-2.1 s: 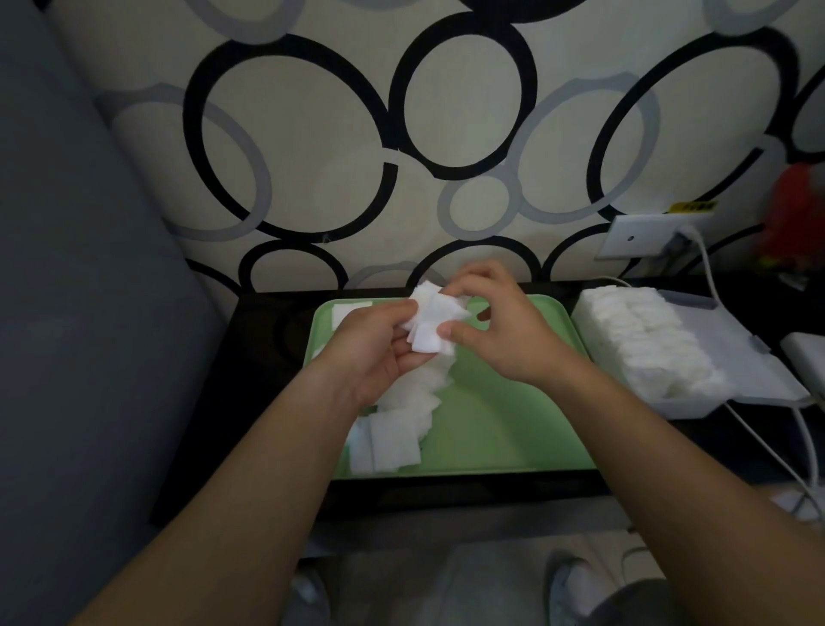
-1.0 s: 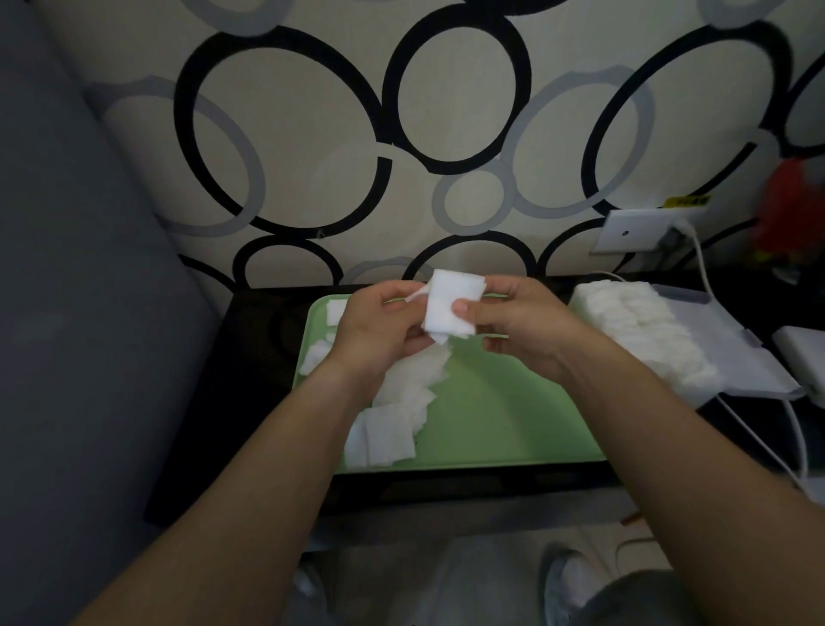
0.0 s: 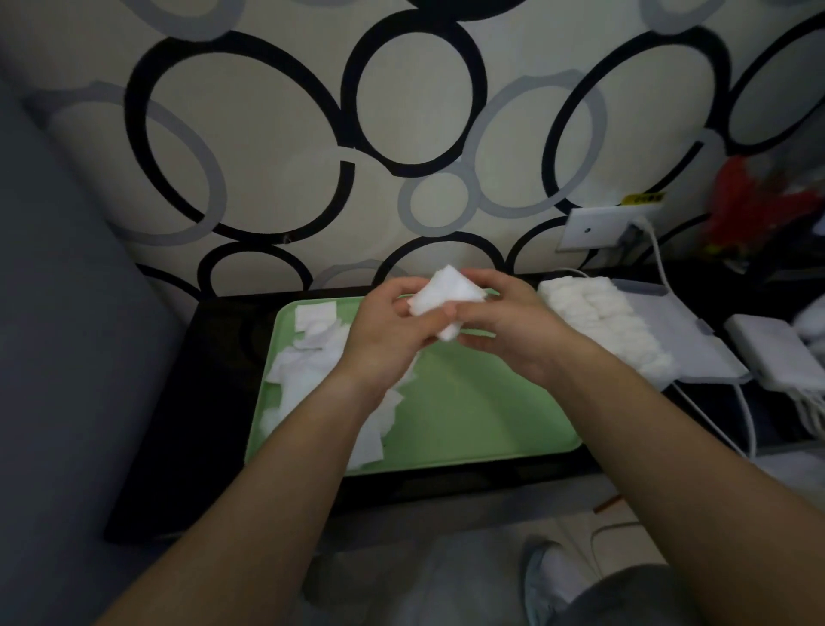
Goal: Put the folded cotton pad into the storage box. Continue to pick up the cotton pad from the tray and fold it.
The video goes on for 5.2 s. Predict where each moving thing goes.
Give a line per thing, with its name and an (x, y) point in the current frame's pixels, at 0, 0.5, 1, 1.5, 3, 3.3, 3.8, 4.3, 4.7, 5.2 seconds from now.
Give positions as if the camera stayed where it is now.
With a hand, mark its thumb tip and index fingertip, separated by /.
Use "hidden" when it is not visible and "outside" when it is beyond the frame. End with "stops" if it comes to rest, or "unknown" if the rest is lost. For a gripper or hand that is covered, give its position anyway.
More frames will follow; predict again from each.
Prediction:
white cotton pad stack: (446, 296) (633, 311) (623, 351) (598, 367) hidden hidden hidden hidden hidden hidden
white cotton pad stack: (316, 316) (316, 316) (316, 316) (316, 316) (316, 316) (314, 317) (304, 293) (305, 306) (294, 303) (370, 319)
left hand: (452, 304)/(438, 289) (586, 345)/(570, 328) (601, 369)/(572, 285) (592, 353)/(567, 291) (284, 329)/(295, 322) (281, 317)/(289, 317) (282, 307)/(264, 296) (303, 313)/(302, 307) (298, 311)/(294, 307) (360, 319)/(364, 304)
right hand: (443, 309)/(448, 279) (634, 321)/(638, 308) (623, 357)/(632, 348) (606, 363)/(596, 357) (367, 317)/(353, 319) (319, 304)/(339, 312) (313, 293)/(318, 296) (345, 300)/(326, 294) (330, 311)/(328, 313) (383, 307)/(371, 295)

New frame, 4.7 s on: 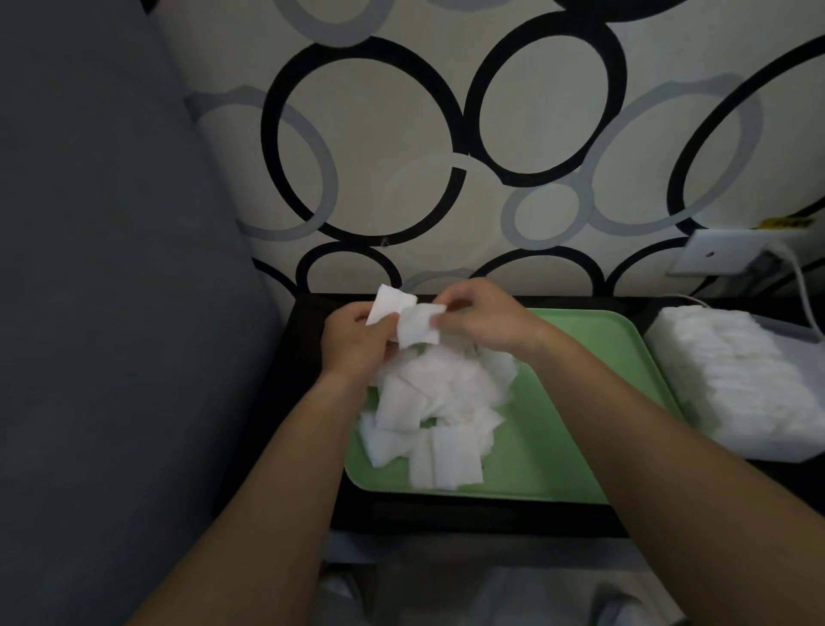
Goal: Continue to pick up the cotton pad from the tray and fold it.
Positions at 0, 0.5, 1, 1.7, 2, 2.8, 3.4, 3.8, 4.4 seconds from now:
white cotton pad stack: (392, 307) (479, 333) (504, 329) (507, 341) (458, 330) (442, 342) (487, 351) (457, 347) (427, 335)
left hand: (400, 316)/(395, 312) (475, 333)/(480, 317) (502, 336)/(514, 321) (494, 316)/(514, 329) (456, 334)/(455, 324) (437, 346)/(441, 338) (469, 366)/(496, 348) (458, 349)/(461, 345) (423, 336)/(431, 331)
right hand: (433, 320)/(432, 321) (500, 323)/(488, 309) (515, 316)/(515, 300) (521, 322)/(520, 307) (498, 336)/(497, 341) (484, 379)/(483, 373) (493, 351)/(495, 350) (481, 341)/(502, 374) (439, 456)/(440, 432)

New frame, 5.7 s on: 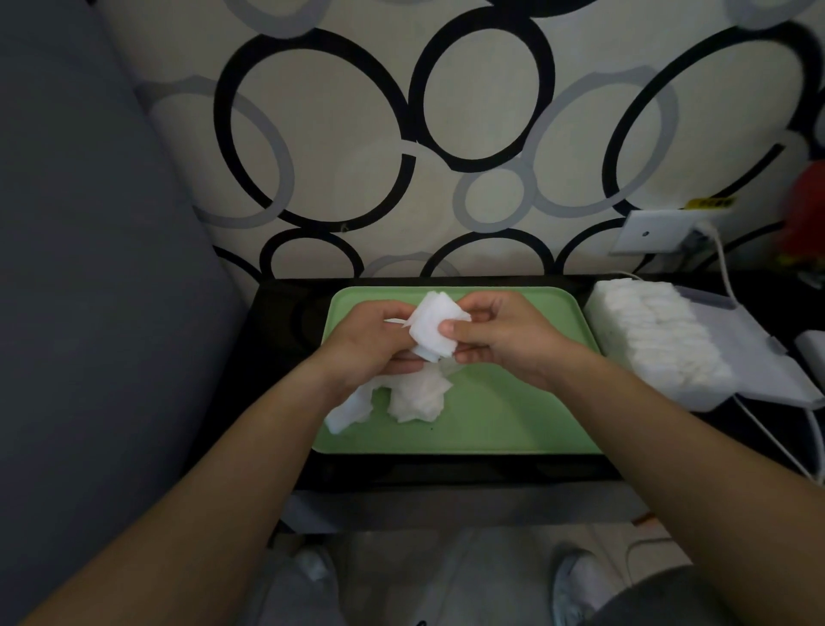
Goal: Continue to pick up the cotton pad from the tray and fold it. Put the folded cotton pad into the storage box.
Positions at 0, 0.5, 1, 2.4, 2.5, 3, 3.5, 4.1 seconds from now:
white cotton pad stack: (437, 324) (451, 329) (573, 309) (680, 347) (673, 356) (652, 378) (650, 370) hidden
left hand: (427, 332)/(436, 320) (431, 315)/(451, 324) (553, 339)/(545, 323) (623, 356)/(631, 283) (622, 347)/(628, 278) (631, 366)/(629, 284) (664, 358)/(635, 283) (537, 317)/(531, 299)
right hand: (439, 331)/(442, 321) (454, 331)/(468, 304) (580, 308)/(576, 299) (685, 357)/(690, 340) (679, 364)/(684, 347) (669, 376)/(650, 370) (663, 374)/(654, 363) (635, 329)/(633, 341)

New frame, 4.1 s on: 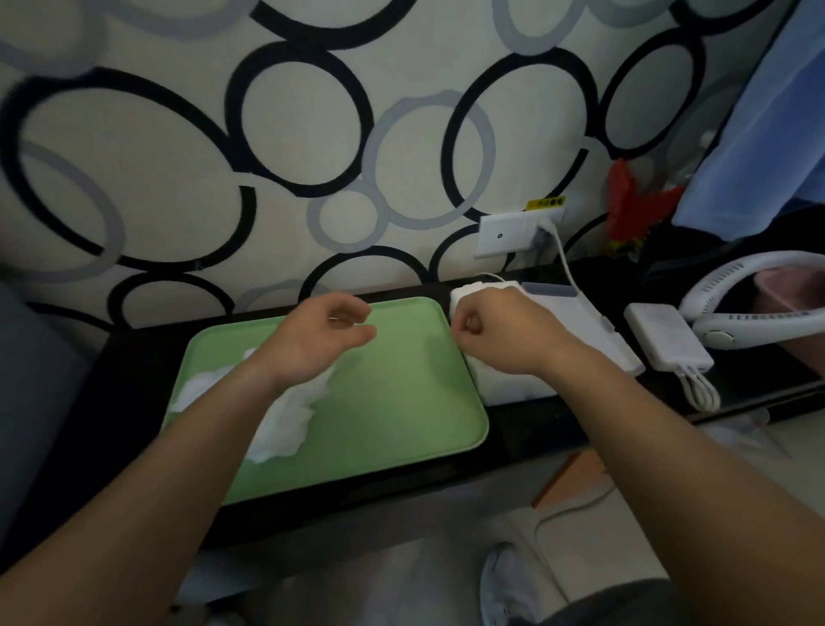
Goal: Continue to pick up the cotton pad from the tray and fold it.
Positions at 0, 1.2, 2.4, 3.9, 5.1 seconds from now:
white cotton pad stack: hidden (252, 363) (189, 351) (277, 355) (283, 330)
left hand: (376, 332)/(372, 315) (242, 367)/(238, 347) (182, 342)/(190, 335) (280, 370)/(293, 350) (265, 347)/(283, 332)
right hand: (464, 329)/(464, 340) (262, 350)/(269, 336) (250, 386)/(249, 383) (267, 347)/(279, 310) (278, 316)/(277, 309)

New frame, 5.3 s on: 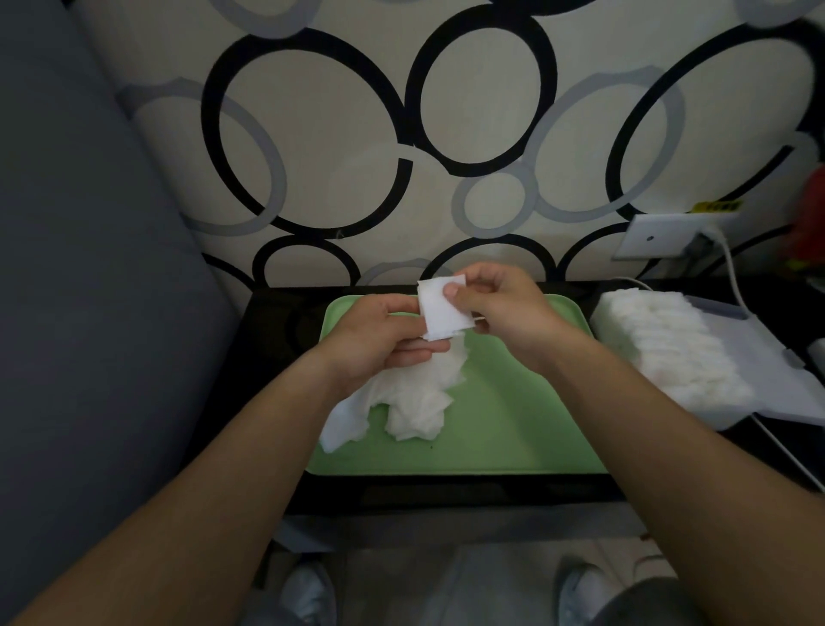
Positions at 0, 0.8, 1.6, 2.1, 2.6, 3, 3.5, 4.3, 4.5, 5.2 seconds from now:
white cotton pad stack: (445, 307) (438, 311) (284, 323) (309, 324) (354, 334) (414, 331) (432, 332) (344, 309) (326, 310) (309, 314)
left hand: (429, 323)/(445, 309) (425, 307)/(444, 307) (283, 323)/(286, 318) (307, 323)/(307, 317) (356, 335)/(359, 327) (413, 337)/(414, 327) (424, 337)/(437, 326) (339, 305)/(345, 301) (321, 307)/(326, 303) (306, 307)/(313, 306)
right hand: (444, 289)/(448, 288) (437, 294)/(441, 292) (362, 393)/(383, 388) (352, 401)/(384, 367) (423, 387)/(431, 388) (429, 341)/(421, 335) (429, 337)/(441, 344) (417, 371)/(414, 366) (376, 378)/(375, 356) (367, 349)/(370, 332)

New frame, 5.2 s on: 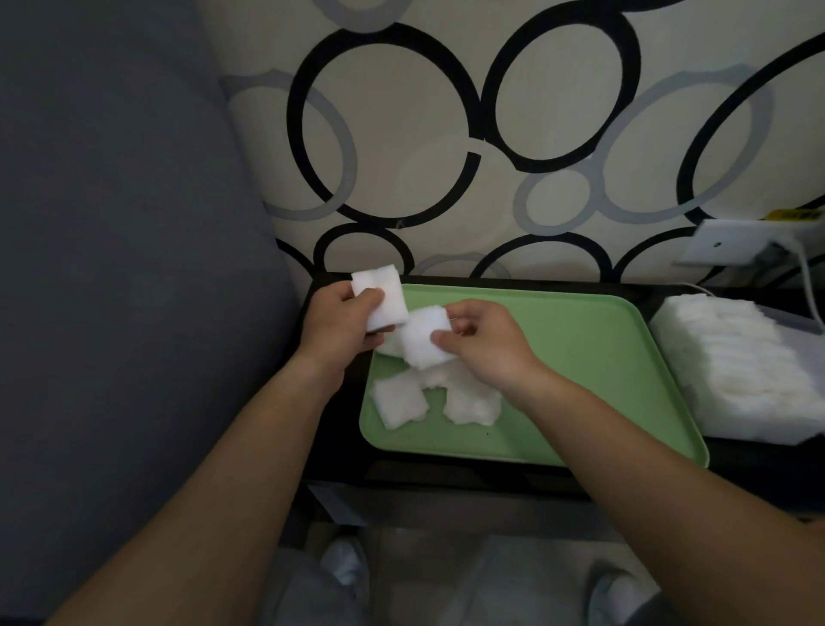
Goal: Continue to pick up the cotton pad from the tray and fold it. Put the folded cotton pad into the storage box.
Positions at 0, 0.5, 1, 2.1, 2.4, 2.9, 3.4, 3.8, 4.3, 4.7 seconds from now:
white cotton pad stack: (380, 297) (466, 310) (498, 316) outside (816, 351) outside (771, 387) (753, 401) (729, 407) hidden
left hand: (378, 290)/(384, 290) (457, 309)/(466, 297) (483, 309)/(503, 305) (789, 423)/(727, 313) (756, 413)/(714, 300) (725, 416)/(729, 309) (724, 377)/(718, 297) (726, 396)/(715, 302) (722, 393)/(718, 302) (732, 390)/(722, 303)
right hand: (432, 335)/(434, 318) (478, 310)/(469, 301) (499, 308)/(501, 309) outside/(817, 325) (824, 351)/(810, 323) outside (788, 392)/(772, 374) (782, 396)/(750, 391) (756, 397)/(735, 394) (789, 378)/(755, 381)

